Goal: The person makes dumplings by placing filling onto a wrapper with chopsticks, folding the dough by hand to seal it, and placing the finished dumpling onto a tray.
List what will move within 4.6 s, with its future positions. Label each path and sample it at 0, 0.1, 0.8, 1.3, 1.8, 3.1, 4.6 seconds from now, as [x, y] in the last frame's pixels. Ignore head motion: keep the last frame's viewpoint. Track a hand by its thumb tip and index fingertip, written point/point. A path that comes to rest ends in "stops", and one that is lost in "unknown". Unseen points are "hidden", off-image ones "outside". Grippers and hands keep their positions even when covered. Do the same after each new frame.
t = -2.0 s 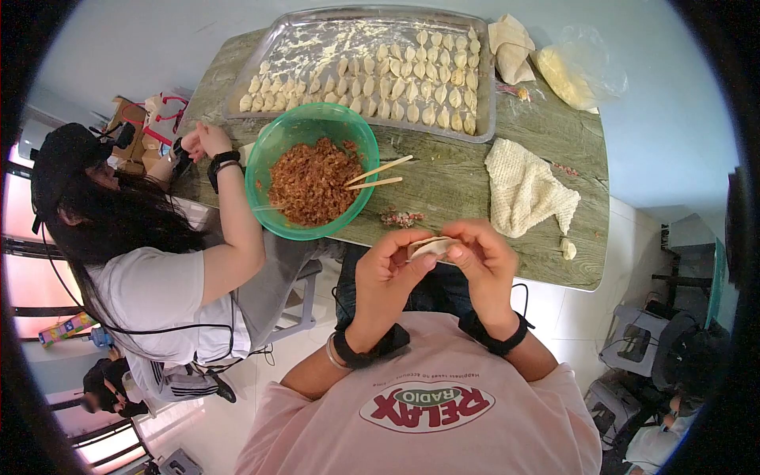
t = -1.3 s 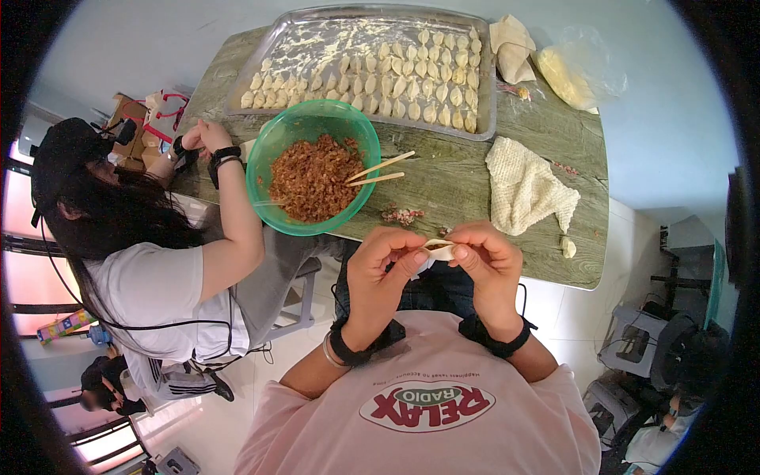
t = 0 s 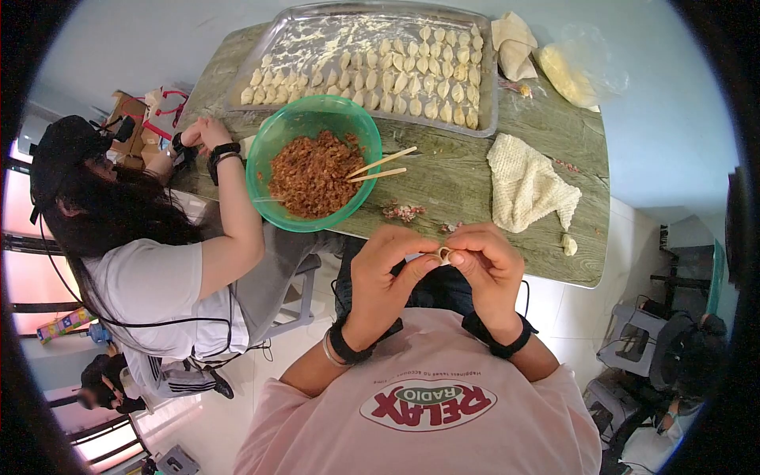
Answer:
left hand: [435, 260]/[430, 242] [436, 262]/[433, 245] [431, 257]/[430, 246] [430, 253]/[428, 244] [433, 251]/[429, 245] [416, 235]/[443, 237] [438, 227]/[470, 237]
right hand: [451, 254]/[452, 246] [450, 255]/[451, 245] [443, 266]/[446, 246] [454, 247]/[449, 244] [449, 250]/[445, 247] [446, 246]/[439, 238] [450, 230]/[427, 237]

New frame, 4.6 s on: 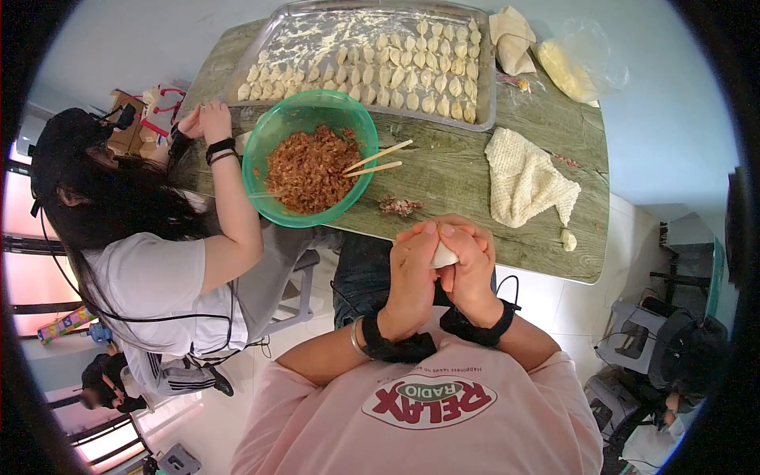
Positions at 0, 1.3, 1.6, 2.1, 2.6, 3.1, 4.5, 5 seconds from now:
folded dumpling: [443, 255] [445, 242] [461, 220] [449, 219] [505, 80] outside [452, 18] [458, 20]
left hand: [433, 221]/[466, 231] [466, 258]/[464, 198] [440, 233]/[435, 208] [427, 215]/[425, 204] [405, 205]/[405, 197] [401, 222]/[404, 209] [216, 113]/[219, 108] [228, 111]/[224, 114]
right hand: [446, 224]/[423, 231] [466, 238]/[446, 219] [471, 226]/[461, 208] [450, 226]/[446, 206] [504, 86]/[493, 69] outside [455, 17]/[455, 13] [463, 11]/[467, 12]

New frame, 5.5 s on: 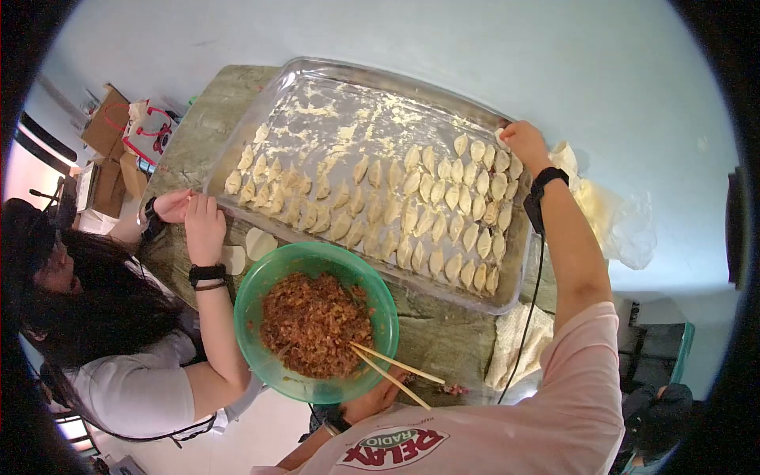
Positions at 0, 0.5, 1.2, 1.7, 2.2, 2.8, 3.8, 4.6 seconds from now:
cream waffle-weave cloth: [518, 344] [518, 344] [534, 351] [572, 363] stops
round dumpling wrapper: hidden hidden hidden hidden hidden [539, 399] [487, 454] [487, 454]
round dumpling wrapper: hidden hidden hidden hidden [519, 358] [519, 358] [525, 366] [512, 416]
left hand: [364, 352]/[360, 340] [402, 377]/[404, 367] [407, 381]/[406, 375] stops
right hand: [506, 138]/[504, 137] [582, 300]/[581, 293] [536, 368]/[541, 354] [520, 380]/[527, 367] [527, 352]/[537, 339] [525, 349]/[532, 344] [521, 351]/[530, 347] [521, 339]/[531, 327]

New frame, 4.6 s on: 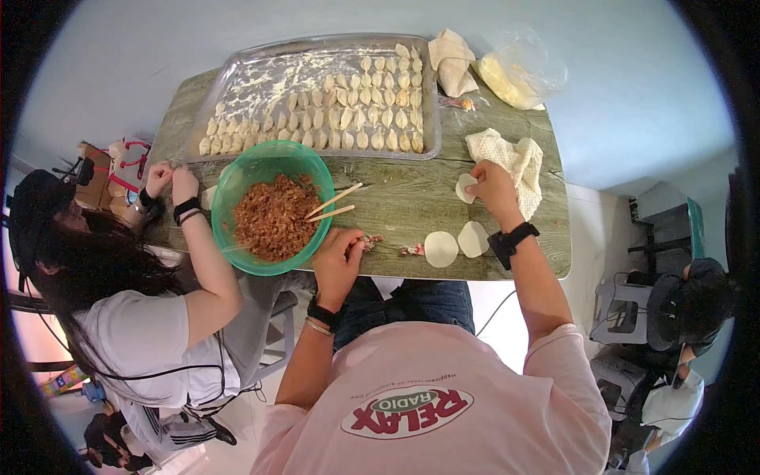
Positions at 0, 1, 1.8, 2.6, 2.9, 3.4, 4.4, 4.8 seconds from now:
round dumpling wrapper: [467, 188] [401, 254] [406, 265] [409, 267] [410, 272] [409, 267] [404, 270] [396, 269]
left hand: [360, 243]/[359, 235] [403, 262]/[401, 230] [409, 276]/[395, 235] [411, 279]/[399, 237] [411, 284]/[402, 244] [407, 280]/[402, 243] [400, 263]/[410, 252] [404, 273]/[400, 252]
right hand: [471, 189]/[476, 177] [415, 260]/[416, 245] [417, 266]/[419, 253] [418, 261]/[419, 252] [418, 264]/[419, 253] [424, 252]/[423, 249] [419, 263]/[414, 251] [411, 274]/[408, 253]

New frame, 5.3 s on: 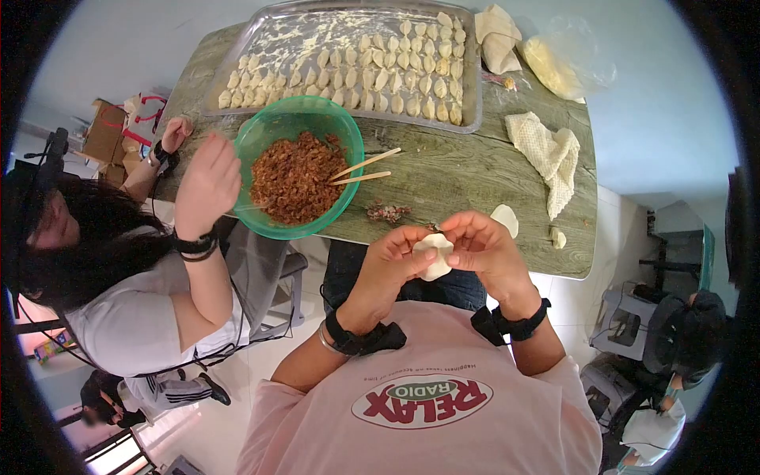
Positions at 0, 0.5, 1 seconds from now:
round dumpling wrapper: [433, 255] [387, 245] [360, 254]
left hand: [432, 254]/[433, 237] [372, 238]/[384, 226] [343, 246]/[358, 235]
right hand: [449, 256]/[445, 228] [410, 208]/[405, 165] [416, 215]/[413, 175]

